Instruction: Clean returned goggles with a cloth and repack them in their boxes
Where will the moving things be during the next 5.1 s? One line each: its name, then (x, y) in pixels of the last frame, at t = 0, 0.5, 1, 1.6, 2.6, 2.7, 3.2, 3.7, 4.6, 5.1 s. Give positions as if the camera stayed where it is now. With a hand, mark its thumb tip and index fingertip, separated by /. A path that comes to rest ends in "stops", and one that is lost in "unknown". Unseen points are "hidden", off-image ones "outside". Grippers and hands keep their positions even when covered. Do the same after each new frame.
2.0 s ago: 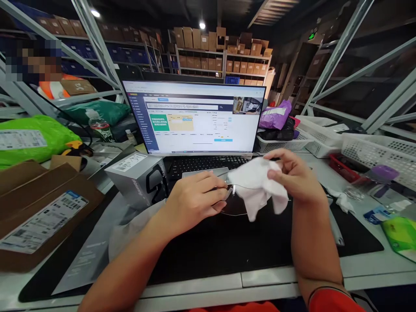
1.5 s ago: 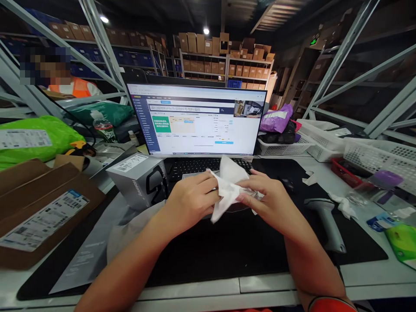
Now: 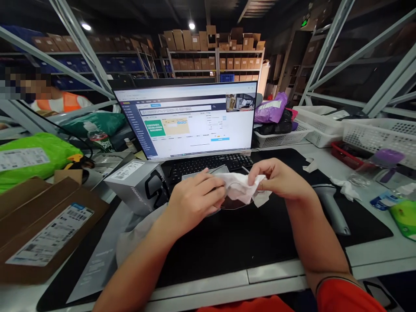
clear-lens goggles: (224, 196) (225, 190) (229, 198) (230, 196) (212, 169) (217, 171) (231, 176) (226, 173) (236, 173) (222, 190)
white cleaning cloth: (240, 186) (243, 165) (248, 194) (244, 195) (217, 173) (221, 176) (242, 163) (234, 169) (247, 173) (229, 198)
left hand: (223, 195)/(224, 195) (219, 189)/(218, 190) (225, 196)/(225, 198) (226, 196)/(227, 196) (208, 179)/(206, 169) (211, 182)/(211, 172) (222, 188)/(230, 178) (221, 188)/(225, 174) (203, 183)/(205, 156) (215, 191)/(227, 186)
right hand: (249, 190)/(250, 186) (255, 167)/(253, 170) (244, 200)/(256, 186) (238, 202)/(256, 192) (213, 184)/(228, 187) (213, 186)/(228, 191) (244, 159)/(261, 167) (225, 176)/(248, 180) (244, 177)/(265, 177) (222, 203)/(239, 202)

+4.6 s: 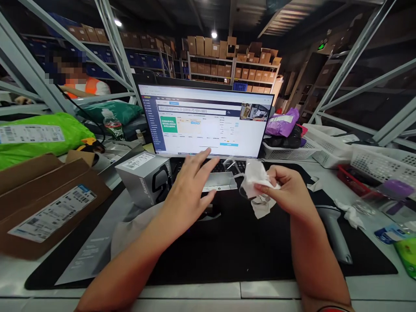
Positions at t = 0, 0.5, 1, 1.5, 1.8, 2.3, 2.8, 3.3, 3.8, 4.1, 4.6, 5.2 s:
clear-lens goggles: (246, 180) (229, 195) (231, 195) (217, 177) (222, 178) (230, 182) (233, 183) (225, 179) (229, 183) (225, 185) (218, 184) (227, 185)
white cleaning cloth: (257, 182) (234, 204) (259, 171) (225, 179) (231, 182) (246, 174) (243, 177) (233, 181) (246, 179) (283, 162) (239, 166) (219, 184)
left hand: (211, 185)/(219, 159) (221, 195)/(234, 192) (222, 187)/(228, 179) (211, 181)/(212, 167) (216, 184)/(217, 172) (220, 185)/(225, 173) (224, 186)/(228, 174) (220, 181)/(221, 169) (220, 180)/(225, 168) (216, 180)/(223, 166) (210, 181)/(220, 165) (219, 183)/(225, 173)
right hand: (253, 185)/(274, 189) (226, 207)/(245, 210) (262, 173)/(281, 179) (223, 191)/(234, 196) (224, 194)/(238, 205) (248, 174)/(259, 190) (252, 170)/(264, 183) (229, 185)/(248, 194) (248, 176)/(263, 178) (281, 159)/(292, 162) (241, 192)/(223, 171) (227, 201)/(210, 192)

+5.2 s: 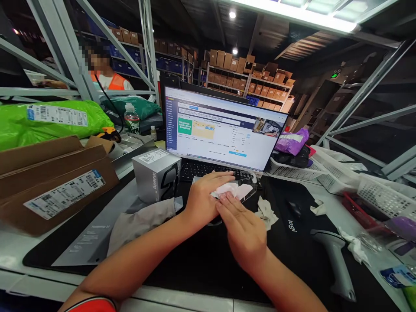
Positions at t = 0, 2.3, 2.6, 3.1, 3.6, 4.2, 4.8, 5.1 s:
clear-lens goggles: (239, 192) (243, 208) (237, 200) (234, 196) (238, 203) (231, 204) (231, 208) (244, 187)
white cleaning cloth: (233, 191) hidden (248, 207) (250, 209) (264, 194) (248, 203) (236, 210) (254, 189)
left hand: (230, 189)/(237, 180) (238, 205)/(248, 187) (235, 202)/(244, 185) (234, 197)/(241, 180) (227, 199)/(245, 190) (225, 194)/(237, 184) (229, 192)/(234, 194) (221, 183)/(227, 164)

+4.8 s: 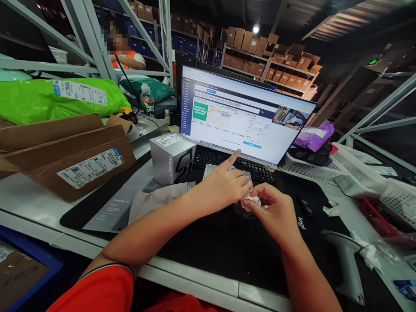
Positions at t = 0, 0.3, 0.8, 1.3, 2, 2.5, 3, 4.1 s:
clear-lens goggles: (246, 199) (261, 179) (251, 179) (268, 185) (256, 178) (265, 186) (258, 172) (260, 187)
white cleaning cloth: (251, 202) (273, 183) (258, 187) (283, 193) (263, 186) (285, 186) (279, 177) (273, 202)
left hand: (245, 182)/(249, 186) (238, 173)/(248, 154) (251, 191)/(249, 178) (247, 194)/(262, 189) (256, 188)/(250, 189) (258, 194)/(263, 193) (252, 181)/(252, 180) (253, 196)/(257, 195)
right hand: (245, 200)/(251, 200) (268, 180)/(280, 183) (249, 191)/(261, 202) (288, 179)/(295, 192) (253, 190)/(268, 205) (296, 176)/(297, 191) (294, 177)/(289, 170) (270, 211)/(272, 199)

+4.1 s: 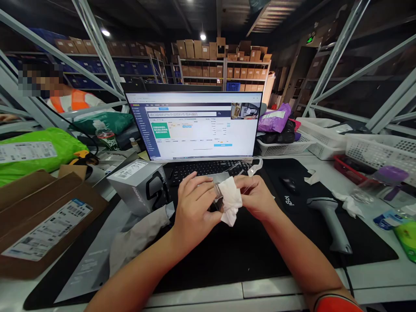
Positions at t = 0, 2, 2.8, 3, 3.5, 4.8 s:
clear-lens goggles: (220, 189) (197, 171) (193, 157) (200, 155) (236, 167) (245, 144)
left hand: (219, 199)/(221, 197) (204, 177)/(202, 169) (180, 164)/(184, 165) (190, 163)/(196, 169) (219, 201)/(221, 189) (200, 199)/(198, 188)
right hand: (228, 210)/(230, 197) (415, 108)/(414, 110) (215, 185)/(199, 175) (221, 180)/(209, 175) (250, 155)/(248, 158) (258, 157)/(259, 158)

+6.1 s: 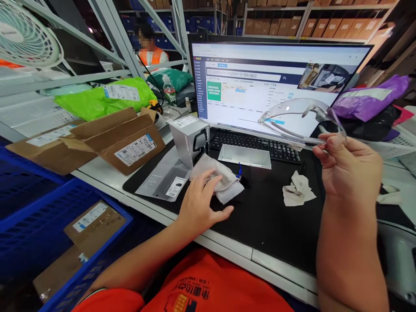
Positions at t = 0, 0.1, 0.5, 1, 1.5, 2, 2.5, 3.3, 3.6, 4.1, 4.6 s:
clear-lens goggles: (300, 123) (293, 125) (272, 152) (261, 188) (255, 185) (248, 171) (239, 180) (236, 178) (235, 173) (220, 177) (218, 177)
grey fabric pouch: (214, 174) (214, 175) (215, 179) (207, 180) (211, 177) (208, 177) (208, 175) (208, 176) (214, 168) (207, 165) (195, 171)
left hand: (226, 198)/(221, 181) (227, 198)/(223, 187) (210, 178)/(213, 181) (209, 202)/(219, 199) (219, 192)/(231, 171) (220, 188)/(214, 165) (206, 181)/(203, 173) (232, 169)/(227, 174) (211, 154)/(211, 157) (211, 170)/(208, 178) (206, 181)/(208, 189)
right hand: (328, 135)/(328, 137) (322, 136)/(323, 138) (309, 157)/(307, 154) (290, 177)/(289, 168) (291, 183)/(290, 174) (273, 167)/(274, 163) (260, 179)/(250, 178) (255, 177)/(243, 176) (249, 177)/(246, 178) (232, 184)/(233, 185) (230, 176)/(226, 177)

